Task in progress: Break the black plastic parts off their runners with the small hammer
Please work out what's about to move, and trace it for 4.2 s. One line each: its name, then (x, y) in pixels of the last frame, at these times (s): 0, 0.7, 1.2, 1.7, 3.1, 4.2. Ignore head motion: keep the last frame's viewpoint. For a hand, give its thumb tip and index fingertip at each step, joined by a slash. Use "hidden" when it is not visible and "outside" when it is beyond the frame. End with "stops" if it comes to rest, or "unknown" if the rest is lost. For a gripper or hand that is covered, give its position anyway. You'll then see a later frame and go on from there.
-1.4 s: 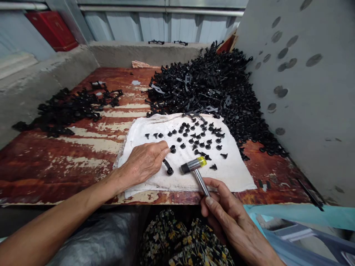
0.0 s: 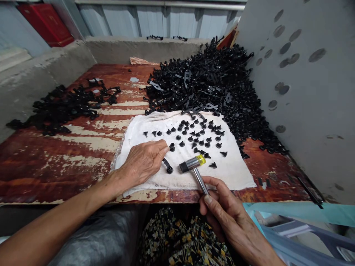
small hammer with yellow and black head: (196, 171) (196, 171) (195, 171) (196, 171) (191, 130) (179, 144)
right hand: (202, 192)/(197, 181) (203, 191)/(197, 180) (203, 192)/(197, 181) (204, 191)/(197, 181) (209, 163)/(193, 135) (206, 170)/(186, 145)

